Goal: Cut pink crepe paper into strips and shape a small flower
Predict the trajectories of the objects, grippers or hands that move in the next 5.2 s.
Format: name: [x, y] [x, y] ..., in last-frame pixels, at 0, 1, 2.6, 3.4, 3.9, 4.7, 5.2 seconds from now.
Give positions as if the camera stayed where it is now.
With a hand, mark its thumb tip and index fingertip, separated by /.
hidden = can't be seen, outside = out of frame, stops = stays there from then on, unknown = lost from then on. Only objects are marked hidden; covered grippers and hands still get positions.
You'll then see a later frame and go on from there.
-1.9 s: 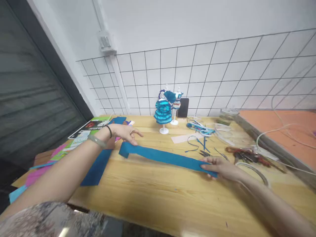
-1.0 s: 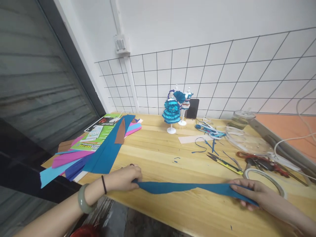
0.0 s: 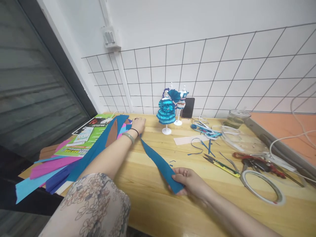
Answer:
teal crepe paper strip: [159, 161] [155, 154] [157, 153] [154, 158] [154, 158] [156, 160] [153, 150]
small brown paper strip: [113, 134] [113, 134] [145, 120] [129, 137] [119, 139] stops
left hand: [144, 126]/[145, 122] [150, 136]/[149, 130] [141, 125]/[142, 124] [123, 145]/[127, 144] [126, 146]/[126, 146] [160, 154]/[159, 163] [151, 143]/[152, 143]
right hand: [170, 175]/[170, 175] [159, 184]/[159, 183] [161, 185]/[157, 175] [161, 185]/[157, 179] [161, 185]/[158, 179] [163, 186]/[158, 177] [161, 179]/[159, 170]

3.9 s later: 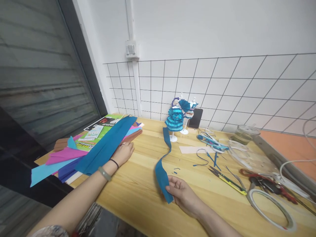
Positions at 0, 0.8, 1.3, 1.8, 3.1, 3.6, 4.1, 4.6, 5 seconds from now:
teal crepe paper strip: [160, 161] [162, 165] [160, 154] [165, 150] [167, 150] [169, 152] stops
left hand: [133, 148]/[133, 147] [166, 159]/[164, 168] [158, 148]/[159, 147] [170, 166]/[172, 168] [169, 170]/[171, 169] [170, 171]/[171, 169] [174, 174]/[171, 164] [174, 170]/[174, 171] [173, 169]/[173, 170]
right hand: [166, 189]/[163, 183] [168, 189]/[163, 181] [166, 183]/[164, 174] [170, 173]/[176, 159] [171, 176]/[169, 175] [173, 174]/[172, 175] [177, 170]/[177, 171] stops

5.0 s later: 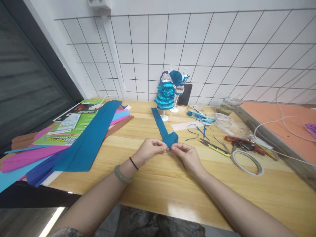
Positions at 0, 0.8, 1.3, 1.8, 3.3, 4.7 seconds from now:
teal crepe paper strip: [164, 132] [164, 132] [164, 132] [164, 132] [162, 132] [155, 134]
left hand: [168, 148]/[167, 148] [168, 148]/[166, 147] [168, 148]/[166, 148] [168, 148]/[165, 147] [158, 136]/[166, 135] [147, 128]/[146, 125]
right hand: [172, 148]/[172, 148] [171, 149]/[172, 149] [171, 149]/[172, 149] [171, 149]/[173, 148] [163, 166]/[161, 165] [176, 147]/[177, 146]

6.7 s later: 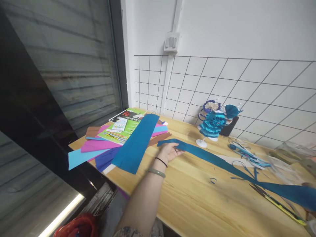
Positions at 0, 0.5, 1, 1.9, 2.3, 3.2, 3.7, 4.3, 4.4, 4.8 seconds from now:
teal crepe paper strip: [220, 162] [201, 171] [189, 173] [197, 156] [192, 153] [193, 155] [188, 151] [191, 150] [191, 150] [189, 148]
left hand: [179, 145]/[179, 142] [168, 135]/[181, 140] [178, 134]/[181, 138] [187, 146]/[184, 149] [198, 157]/[194, 166] [213, 170]/[211, 166] [206, 168]/[200, 162] [209, 167]/[200, 161] [209, 167]/[203, 163] [205, 165]/[203, 161]

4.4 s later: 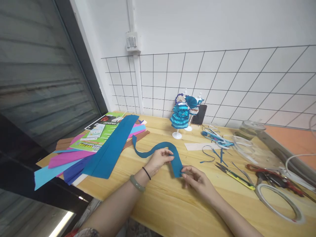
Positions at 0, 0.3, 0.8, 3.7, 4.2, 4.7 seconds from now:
wide teal crepe paper sheet: [113, 146] [113, 146] [113, 146] hidden [120, 140] [100, 134]
green printed booklet: [98, 132] [98, 132] [98, 132] [98, 132] [98, 132] [111, 115]
left hand: [175, 158]/[172, 155] [174, 157]/[174, 153] [135, 140]/[135, 135] unknown
right hand: [183, 175]/[182, 173] [183, 172]/[180, 172] [187, 171]/[185, 166] [186, 173]/[185, 171] stops

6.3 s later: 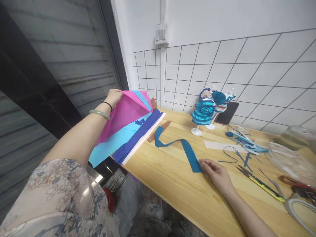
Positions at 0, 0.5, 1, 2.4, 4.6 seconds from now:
pink crepe paper sheet: [124, 113] hidden hidden [147, 157] [147, 151]
light blue paper strip: [142, 99] hidden hidden [156, 153] [235, 130]
large brown crepe paper sheet: [153, 103] hidden hidden [139, 120] [132, 123]
right hand: [201, 164]/[199, 163] [201, 163]/[199, 163] [201, 164]/[199, 163] [200, 165]/[198, 163] [242, 131]/[243, 132]

